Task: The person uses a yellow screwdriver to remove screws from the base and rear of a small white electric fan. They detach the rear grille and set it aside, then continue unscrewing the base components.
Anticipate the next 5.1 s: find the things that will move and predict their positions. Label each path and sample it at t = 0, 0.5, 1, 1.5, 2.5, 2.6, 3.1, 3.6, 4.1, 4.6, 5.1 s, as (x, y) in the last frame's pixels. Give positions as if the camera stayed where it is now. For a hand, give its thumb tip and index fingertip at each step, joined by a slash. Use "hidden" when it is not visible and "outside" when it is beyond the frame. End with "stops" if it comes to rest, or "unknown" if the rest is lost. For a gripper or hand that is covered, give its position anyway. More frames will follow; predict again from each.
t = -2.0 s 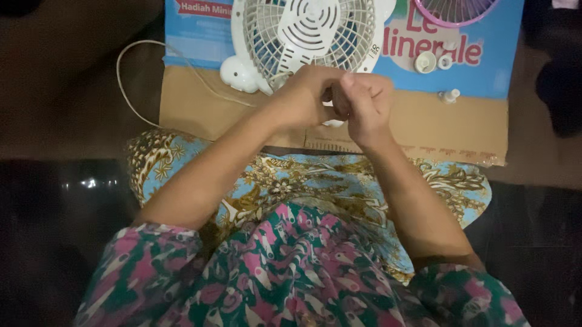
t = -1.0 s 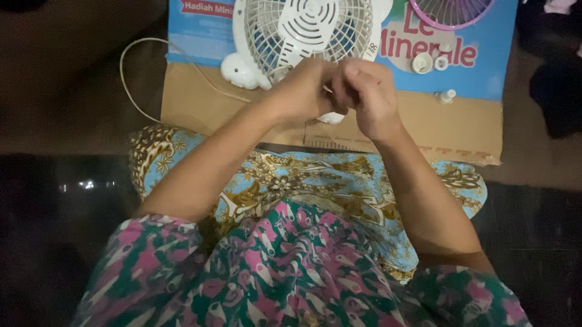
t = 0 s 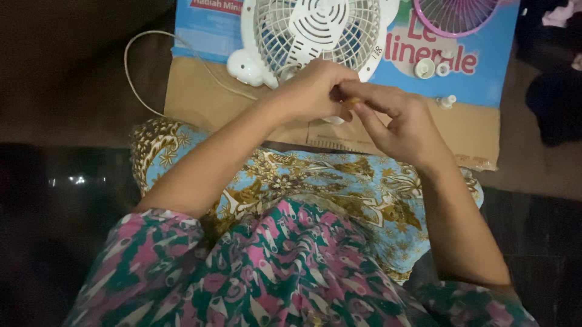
yellow screwdriver: (352, 101) (350, 88) (353, 95) (355, 100) (347, 100) (348, 100) (350, 103) (350, 108) (356, 107) (355, 102) (353, 96)
small white electric fan: (316, 28) (316, 28) (316, 28) (316, 28) (308, 30) (307, 30) (301, 28) (301, 29) (309, 27) (313, 28) (314, 24)
left hand: (345, 119)/(349, 98) (348, 108)/(350, 89) (359, 120)/(360, 97) (328, 132)/(323, 119) (331, 112)/(329, 107) (331, 113)/(329, 103) (331, 111)/(330, 106) (331, 113)/(329, 107) (329, 111)/(325, 105) stops
right hand: (351, 107)/(346, 84) (347, 94)/(355, 78) (355, 89)/(370, 79) (360, 97)/(382, 101) (352, 102)/(375, 97) (353, 97)/(376, 98) (352, 104)/(377, 105) (361, 116)/(373, 113) (344, 115)/(358, 95) (357, 118)/(363, 113) (388, 46)/(368, 86)

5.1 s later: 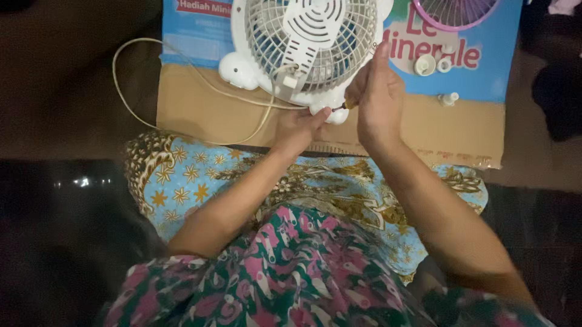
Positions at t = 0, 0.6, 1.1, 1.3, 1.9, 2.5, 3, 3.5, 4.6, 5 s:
left hand: (326, 113)/(325, 109) (326, 110)/(325, 103) (329, 110)/(329, 106) (329, 111)/(328, 109) (327, 114)/(325, 116) (320, 117)/(305, 119) (324, 115)/(307, 119) (332, 111)/(333, 104) (339, 115)/(338, 102) (326, 118)/(336, 112)
right hand: (387, 50)/(367, 92) (373, 54)/(369, 66) (347, 70)/(363, 99) (375, 52)/(369, 67) (325, 110)/(361, 118) (394, 74)/(396, 103) (353, 70)/(363, 100) (341, 52)/(344, 97) (352, 69)/(344, 92) (331, 80)/(339, 110)

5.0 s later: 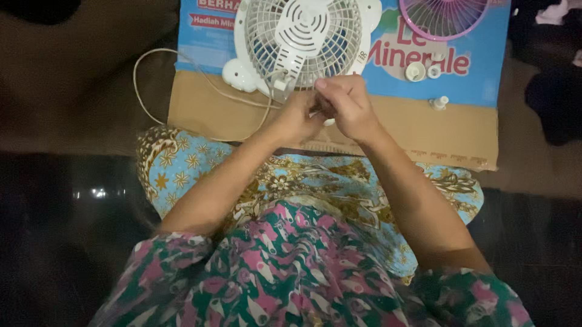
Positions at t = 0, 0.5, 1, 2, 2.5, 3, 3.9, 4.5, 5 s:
yellow screwdriver: hidden hidden hidden (345, 91) (330, 94) (343, 89) (405, 60) (395, 61) (386, 50)
left hand: (326, 117)/(335, 110) (334, 119)/(337, 100) (336, 111)/(341, 97) (335, 105)/(331, 97) (334, 104)/(337, 75) (344, 109)/(334, 90) (351, 149)/(351, 99) (341, 125)/(350, 103) (330, 130)/(341, 120)
right hand: (326, 77)/(335, 106) (326, 84)/(318, 102) (328, 83)/(328, 106) (329, 81)/(339, 79) (332, 90)/(333, 82) (340, 88)/(354, 81) (418, 57)/(423, 49) (392, 18)/(394, 25) (374, 12)/(373, 24)

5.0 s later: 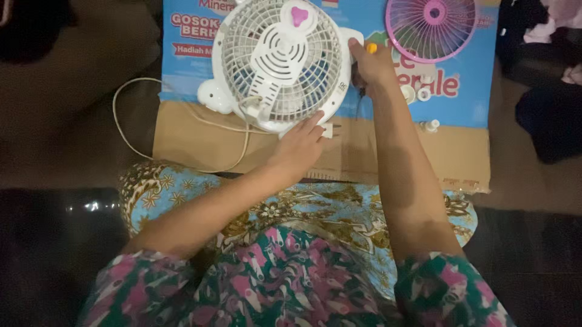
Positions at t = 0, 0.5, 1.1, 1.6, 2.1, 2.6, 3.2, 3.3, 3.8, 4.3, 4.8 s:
yellow screwdriver: (366, 71) (385, 114) (347, 118) (335, 116) (328, 119) (343, 111) (337, 106) (336, 105) (332, 109) (340, 112) (344, 111)
small white electric fan: (282, 63) (283, 73) (285, 73) (285, 75) (274, 77) stops
left hand: (313, 148)/(324, 138) (301, 181)/(302, 169) (306, 177)/(305, 167) (314, 174)/(311, 173) (317, 105)/(325, 85) (340, 126)/(338, 114) (332, 122)/(332, 110) (336, 121)/(331, 108) (330, 123)/(339, 103) (331, 127)/(345, 111) (345, 127)/(345, 113)
right hand: (351, 36)/(352, 47) (374, 82)/(375, 88) (365, 93)/(358, 100) (335, 100)/(342, 99) (330, 115)/(349, 104) (338, 121)/(357, 104) (333, 115)/(337, 102) (329, 116)/(347, 100) (335, 110)/(339, 108) (340, 115)/(348, 108) (348, 113)/(362, 111)

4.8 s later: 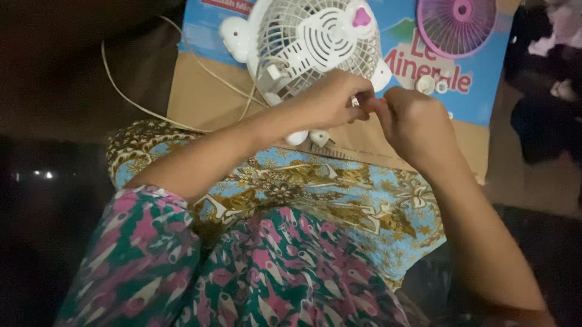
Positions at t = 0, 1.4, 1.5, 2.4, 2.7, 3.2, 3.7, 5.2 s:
left hand: (366, 119)/(367, 105) (359, 106)/(369, 96) (358, 109)/(362, 99) (369, 110)/(359, 93) (352, 121)/(356, 108) (350, 110)/(356, 105) (358, 113)/(369, 87) (364, 117)/(355, 97)
right hand: (373, 105)/(387, 104) (373, 100)/(376, 93) (376, 107)/(374, 96) (365, 95)/(383, 103) (365, 115)/(373, 101) (367, 100)/(376, 94) (361, 93)/(380, 91) (358, 105)/(378, 96)

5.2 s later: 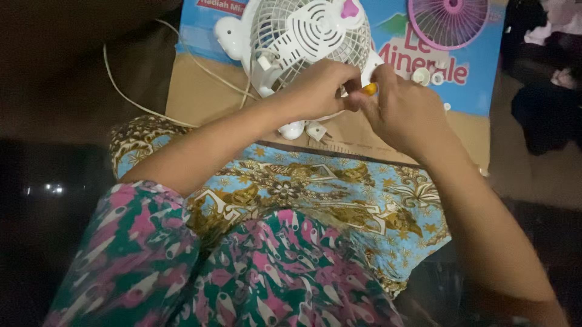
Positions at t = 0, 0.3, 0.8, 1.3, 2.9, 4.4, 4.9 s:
yellow screwdriver: (367, 90) hidden hidden hidden (410, 120) (383, 103) (371, 114)
small white electric fan: (308, 49) (308, 49) (308, 49) (308, 49) hidden (317, 48) (322, 43)
left hand: (364, 111)/(355, 91) (350, 116)/(359, 94) (355, 115)/(360, 92) (360, 111)/(354, 95) unknown
right hand: (358, 99)/(378, 89) (358, 101)/(370, 91) (356, 96)/(370, 91) (369, 95)/(384, 94) (417, 125)/(409, 131) (394, 103)/(390, 91) (399, 80)/(388, 114)

